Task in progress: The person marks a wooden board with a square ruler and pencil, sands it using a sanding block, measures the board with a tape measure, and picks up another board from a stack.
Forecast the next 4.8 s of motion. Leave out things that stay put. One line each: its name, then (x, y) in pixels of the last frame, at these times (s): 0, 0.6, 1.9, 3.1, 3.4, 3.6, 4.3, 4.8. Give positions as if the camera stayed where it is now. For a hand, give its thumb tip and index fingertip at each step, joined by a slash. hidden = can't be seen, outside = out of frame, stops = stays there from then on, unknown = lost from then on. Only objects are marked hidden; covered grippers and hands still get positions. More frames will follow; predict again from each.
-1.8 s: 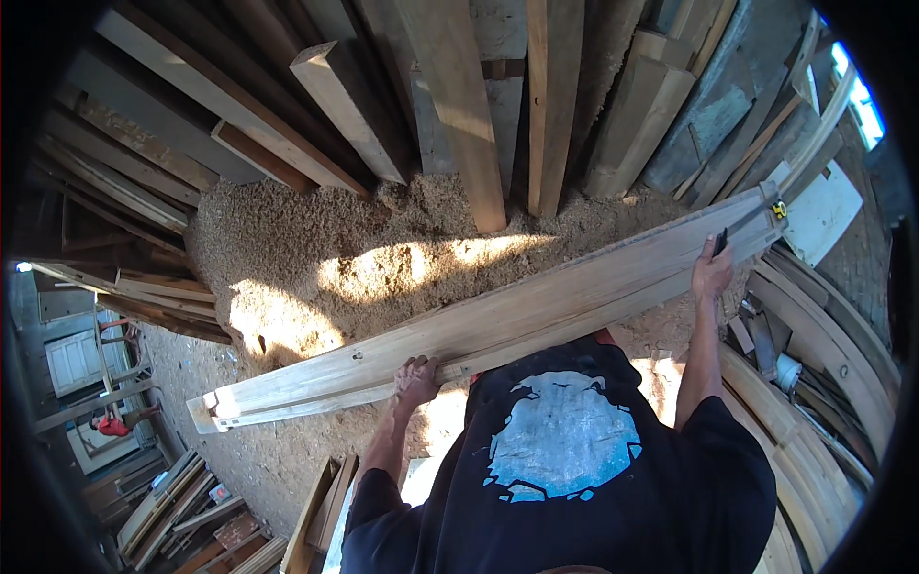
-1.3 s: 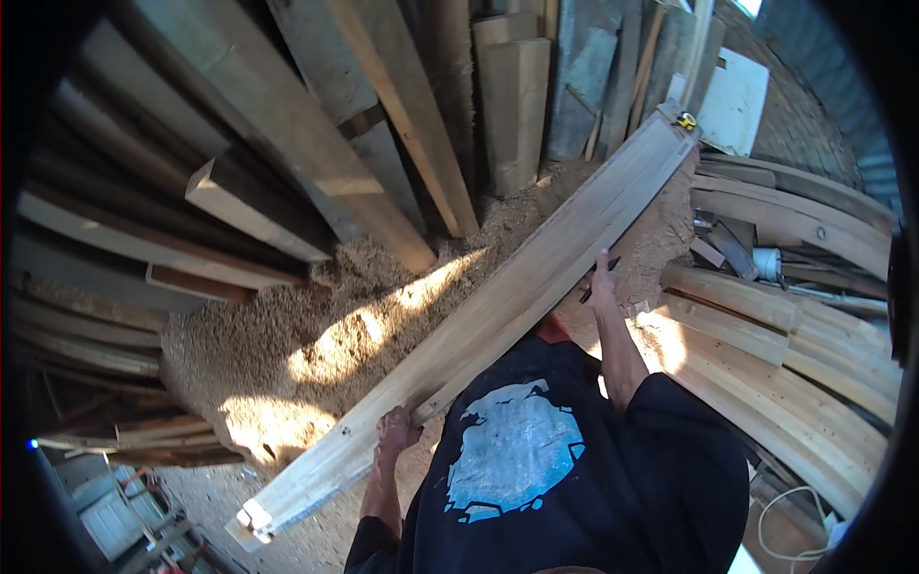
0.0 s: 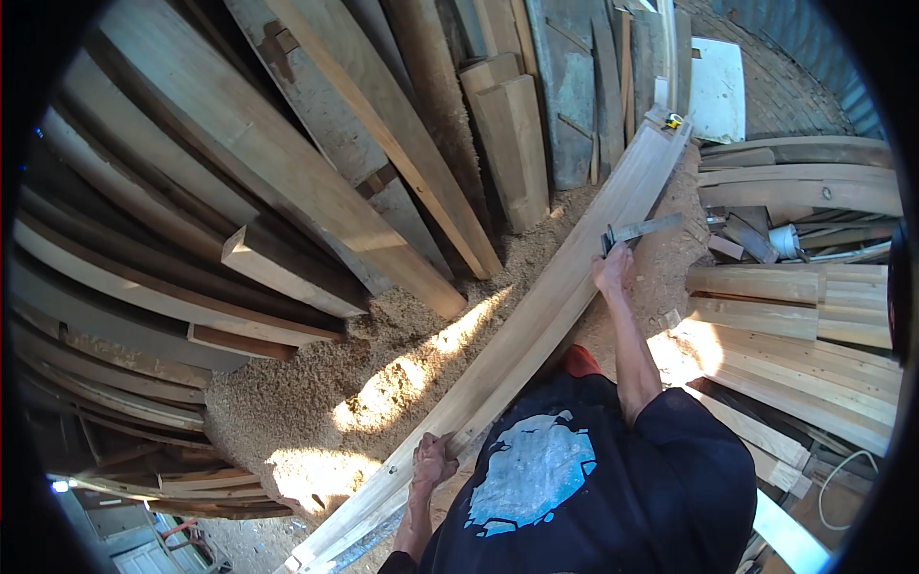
long wooden board: (505, 352) (522, 326) (585, 243) (582, 244) (585, 245) (578, 255) (557, 261) (506, 319)
metal try square with dark handle: (632, 232) (626, 248) (648, 126) (662, 124) stops
left hand: (455, 462)/(452, 434) (470, 428)/(462, 403) (586, 283)/(575, 268) (587, 276)/(573, 260) (588, 267)/(577, 244) (574, 284)/(566, 259) (527, 297)/(516, 275) (486, 357)/(464, 331)
right hand: (598, 256)/(613, 251) (602, 251)/(613, 263) (670, 154)/(666, 155) (671, 209)/(673, 207) (653, 304)/(653, 310) (647, 359)/(646, 365) (582, 463)/(576, 464) (594, 499)/(589, 503)

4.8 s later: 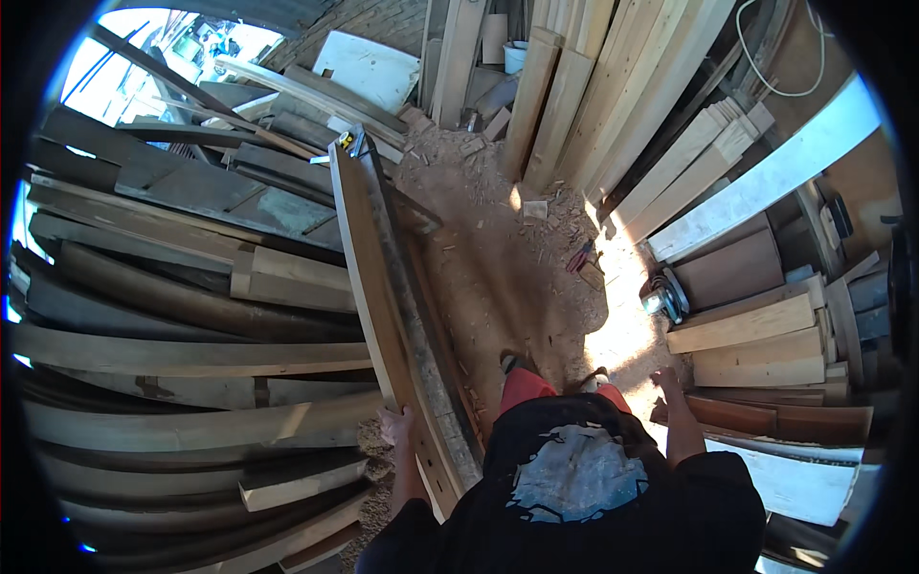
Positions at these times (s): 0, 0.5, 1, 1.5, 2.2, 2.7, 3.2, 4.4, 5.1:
long wooden board: (391, 376) (393, 376) (374, 367) (331, 401) (381, 387) (397, 375) (390, 395) (420, 466) (431, 452)
small wooden sanding block: hidden hidden hidden (594, 278) (562, 355) (512, 329) (445, 380) (469, 423) (436, 426)
left hand: (407, 408)/(381, 410) (408, 412)/(377, 411) (406, 428)/(371, 432) (387, 448)/(355, 457) (410, 433)/(374, 435) (417, 406)/(392, 411) (403, 405)/(377, 402) (451, 481)/(418, 476) (456, 481)/(431, 466)
right hand: (647, 374)/(650, 380) (609, 367)/(614, 367) (604, 322)/(616, 313) (595, 292)/(605, 270) (559, 355)/(567, 356) (519, 332)/(509, 329) (454, 389)/(447, 372) (462, 406)/(453, 404) (428, 423)/(432, 399)

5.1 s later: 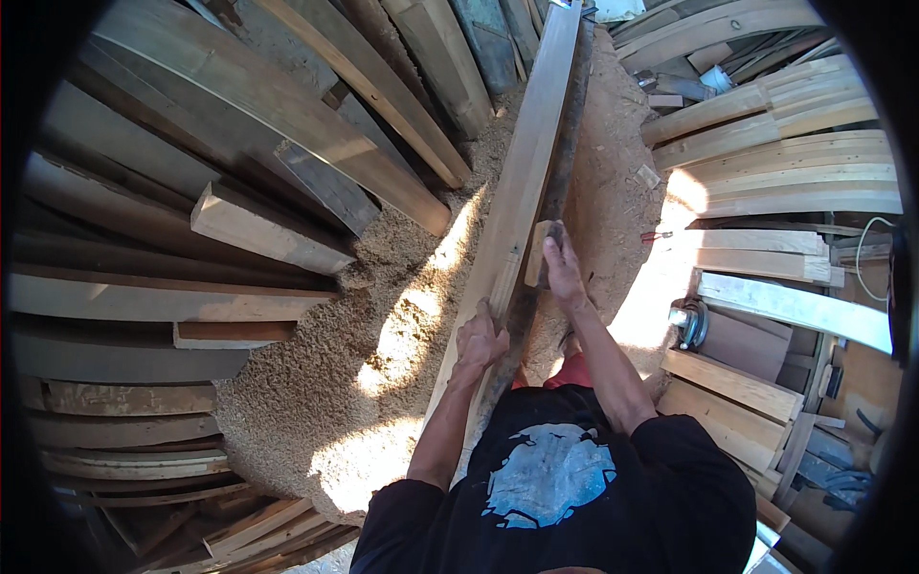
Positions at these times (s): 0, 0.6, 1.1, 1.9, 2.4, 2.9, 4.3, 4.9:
long wooden board: (495, 280) (496, 280) (497, 269) (497, 276) (493, 267) (497, 259) (506, 249) (510, 251)
small wooden sanding block: (543, 253) (541, 251) (545, 232) (557, 187) (560, 164) (588, 163) (509, 195) (507, 207)
left hand: (501, 330)/(479, 297) (505, 333)/(486, 305) (504, 334)/(485, 307) (505, 337)/(485, 309) (502, 339)/(480, 313) (495, 335)/(471, 325) (540, 158)/(534, 210) (542, 155)/(534, 188)
right hand: (549, 241)/(554, 224) (530, 244)/(553, 225) (535, 219)/(552, 205) (543, 193)/(557, 182) (544, 168)/(560, 161) (584, 146)/(569, 145) (531, 183)/(494, 213) (527, 193)/(490, 228)

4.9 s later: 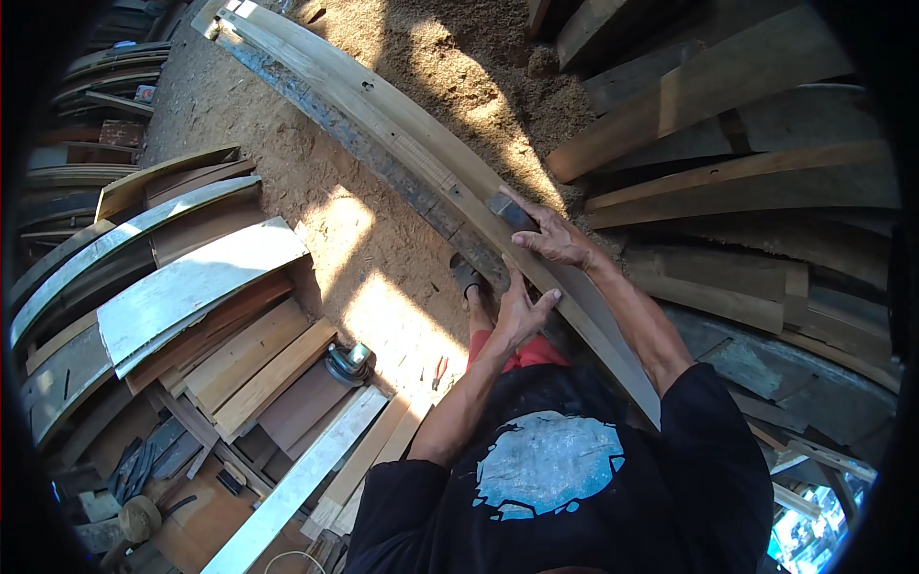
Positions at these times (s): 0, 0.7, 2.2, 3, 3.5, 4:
long wooden board: (474, 201) (472, 199) (619, 355) stops
small wooden sanding block: (514, 215) (502, 203) (520, 315) (583, 362) (628, 388) (633, 373)
left hand: (555, 293)/(528, 265) (557, 293)/(531, 267) (519, 336)/(521, 307) (562, 374)/(575, 359) (623, 399)/(631, 383) (620, 386)/(626, 373)
right hand: (514, 243)/(503, 189) (509, 237)/(501, 185) (531, 337)/(532, 345) (573, 388)/(561, 385) (592, 420)/(588, 412) (531, 412)/(526, 405)

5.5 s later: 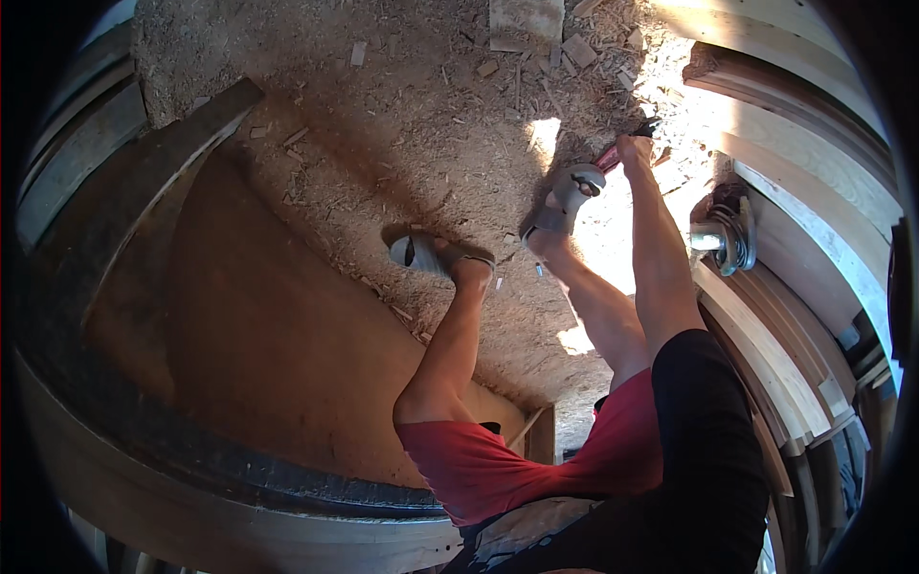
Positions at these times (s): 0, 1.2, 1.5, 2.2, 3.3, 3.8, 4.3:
red-handled pliers: (620, 148) outside outside outside hidden outside outside
left hand: (256, 573)/(235, 543) outside outside outside outside outside outside
right hand: (619, 132)/(625, 142) outside outside outside unknown

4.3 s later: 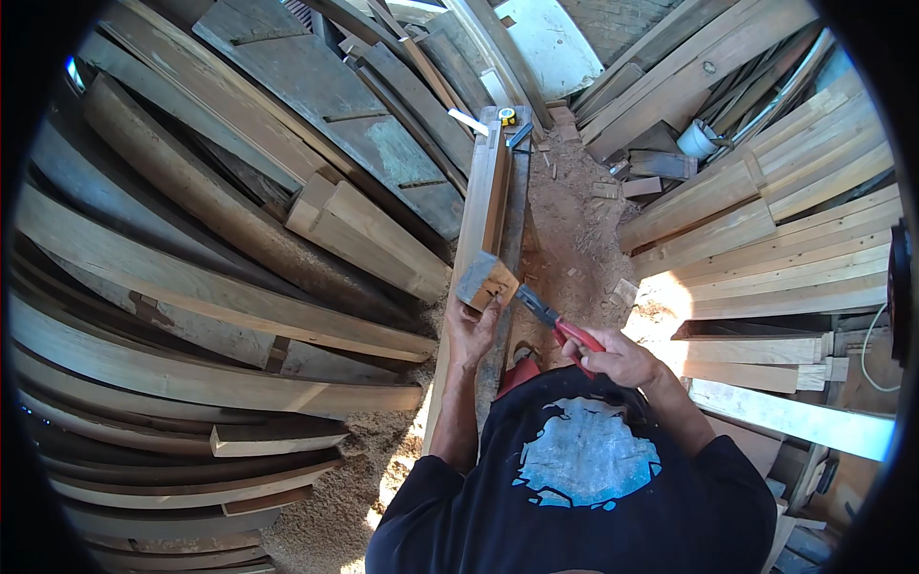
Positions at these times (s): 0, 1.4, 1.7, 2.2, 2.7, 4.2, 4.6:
long wooden board: (445, 352) (445, 352) (437, 462) (436, 483) (437, 473) stops
small wooden sanding block: (487, 283) (440, 419) (407, 432) (428, 447) (428, 450) (425, 455) (418, 497)
left hand: (497, 298)/(480, 278) (464, 435)/(453, 439) (456, 490)/(455, 488) (455, 451)/(458, 458) (455, 461)/(454, 462) (451, 453)/(459, 456) (450, 449)/(458, 454)
right hand: (585, 361)/(570, 356) (424, 419)/(424, 420) (399, 444)/(396, 434) (427, 454)/(421, 456) (430, 453)/(420, 456) (430, 462)/(417, 462) (425, 499)/(411, 499)

